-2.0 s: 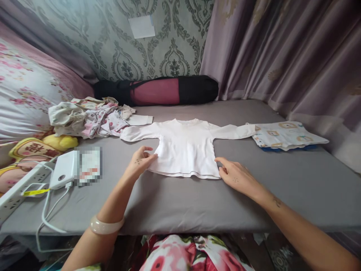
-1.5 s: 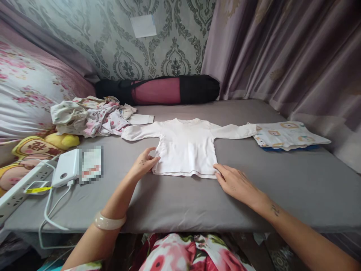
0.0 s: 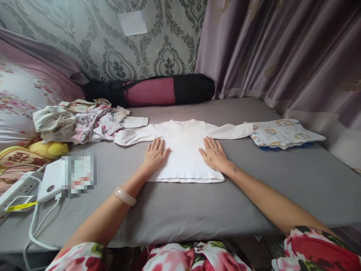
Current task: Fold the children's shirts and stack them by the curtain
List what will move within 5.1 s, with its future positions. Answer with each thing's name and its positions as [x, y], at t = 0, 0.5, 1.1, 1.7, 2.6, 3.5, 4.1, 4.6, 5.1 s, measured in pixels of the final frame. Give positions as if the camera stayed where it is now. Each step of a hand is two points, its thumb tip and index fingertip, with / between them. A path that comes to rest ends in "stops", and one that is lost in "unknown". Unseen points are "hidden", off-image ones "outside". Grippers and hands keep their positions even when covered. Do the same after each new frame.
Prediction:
left hand: [168, 149]/[163, 141] [185, 142]/[182, 135] [177, 127]/[172, 122] [176, 128]/[174, 126] [175, 128]/[174, 125] [176, 128]/[174, 126] [207, 135]/[209, 130] [210, 136]/[208, 128] [213, 137]/[208, 125]
right hand: [200, 149]/[204, 139] [187, 145]/[189, 137] [189, 127]/[193, 121] [190, 131]/[192, 124] [231, 124]/[226, 121] [244, 130]/[252, 125] [244, 128]/[247, 126] [247, 107]/[247, 106] [238, 103]/[239, 104]

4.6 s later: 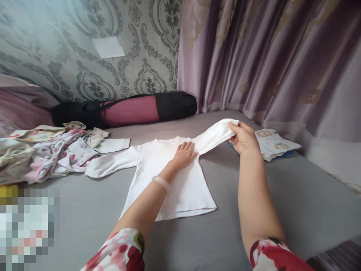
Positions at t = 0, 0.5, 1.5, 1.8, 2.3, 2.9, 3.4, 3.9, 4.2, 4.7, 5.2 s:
left hand: [197, 153]/[194, 144] [200, 154]/[194, 141] [151, 150]/[154, 147] [151, 153]/[154, 147] [153, 154]/[154, 144] [152, 148]/[153, 143] [152, 153]/[157, 149] [153, 153]/[157, 149] [153, 153]/[157, 150] [162, 155]/[163, 148] [160, 152]/[159, 148]
right hand: [227, 124]/[227, 123] [218, 123]/[219, 123] [195, 129]/[196, 127] [178, 131]/[179, 129] [163, 143]/[164, 141] [156, 148]/[153, 150] [160, 155]/[163, 147] [176, 151]/[182, 143] [185, 149]/[191, 141] [177, 145]/[181, 137] [177, 144]/[181, 137]

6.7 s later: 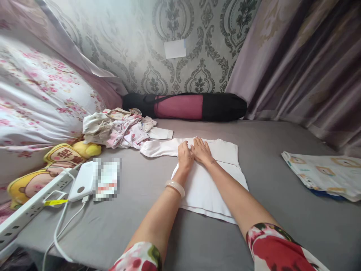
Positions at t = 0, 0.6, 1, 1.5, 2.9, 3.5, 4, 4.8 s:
left hand: [190, 146]/[189, 142] [173, 144]/[173, 137] [147, 147]/[146, 141] [137, 149]/[135, 149] unknown
right hand: [192, 145]/[194, 139] [185, 146]/[186, 140] [181, 148]/[182, 142] [181, 148]/[182, 142] [180, 148]/[181, 142] [177, 148]/[181, 141] [214, 141]/[205, 142] [214, 144]/[211, 144]

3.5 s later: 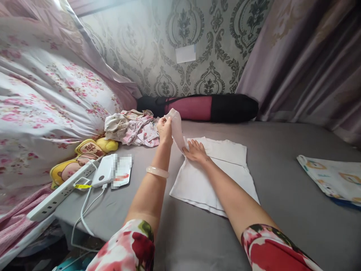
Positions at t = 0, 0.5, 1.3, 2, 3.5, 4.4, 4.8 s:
left hand: [170, 117]/[170, 118] [198, 130]/[199, 130] [216, 147]/[217, 145] [200, 149]/[199, 148] [203, 145]/[199, 140] [207, 149]/[204, 144] [203, 147]/[199, 143]
right hand: [184, 147]/[188, 141] [222, 142]/[212, 142] [221, 145]/[218, 144] [228, 152]/[227, 146] [218, 151]/[220, 143] [216, 152]/[218, 145] [219, 151]/[222, 145]

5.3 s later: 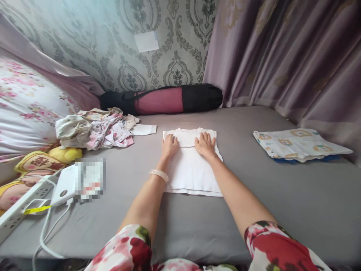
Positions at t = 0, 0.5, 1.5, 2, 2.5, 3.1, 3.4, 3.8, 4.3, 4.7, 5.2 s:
white long-sleeved children's shirt: [190, 160] [190, 160] [191, 160] [190, 160] [190, 160] [191, 162] [191, 163] [190, 153] [189, 147] [189, 144] [190, 141]
left hand: [175, 139]/[174, 136] [163, 150]/[160, 153] [166, 149]/[162, 151] [163, 149]/[160, 147] [162, 159]/[158, 155] [158, 184]/[158, 171] [158, 179]/[157, 180] [157, 155]/[157, 158] [160, 140]/[161, 139] [164, 134]/[165, 133] [167, 131]/[167, 129]
right hand: [197, 138]/[201, 134] [218, 148]/[219, 150] [218, 152]/[218, 149] [219, 151]/[219, 149] [221, 163]/[222, 158] [229, 188]/[227, 186] [232, 191]/[227, 186] [228, 163]/[227, 160] [215, 151]/[216, 140] [208, 151]/[211, 135] [205, 145]/[207, 133]

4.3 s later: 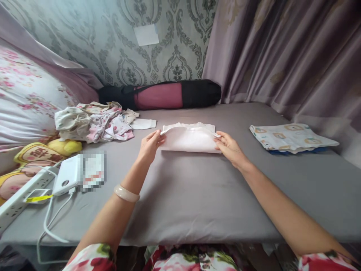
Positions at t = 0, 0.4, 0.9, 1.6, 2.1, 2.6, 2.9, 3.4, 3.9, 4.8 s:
left hand: [161, 131]/[162, 131] [165, 126]/[165, 126] [167, 124]/[167, 123] [170, 124]/[167, 125] [177, 136]/[176, 132] [187, 132]/[185, 127] [187, 133]/[185, 129] [186, 133]/[186, 127] [185, 131]/[183, 126] [178, 131]/[173, 129]
right hand: [215, 142]/[215, 132] [207, 143]/[210, 128] [205, 138]/[207, 126] [204, 136]/[209, 126] [206, 137]/[211, 131] [189, 132]/[189, 127] [189, 134]/[189, 128] [190, 134]/[188, 127] [191, 132]/[190, 126] [195, 132]/[197, 127]

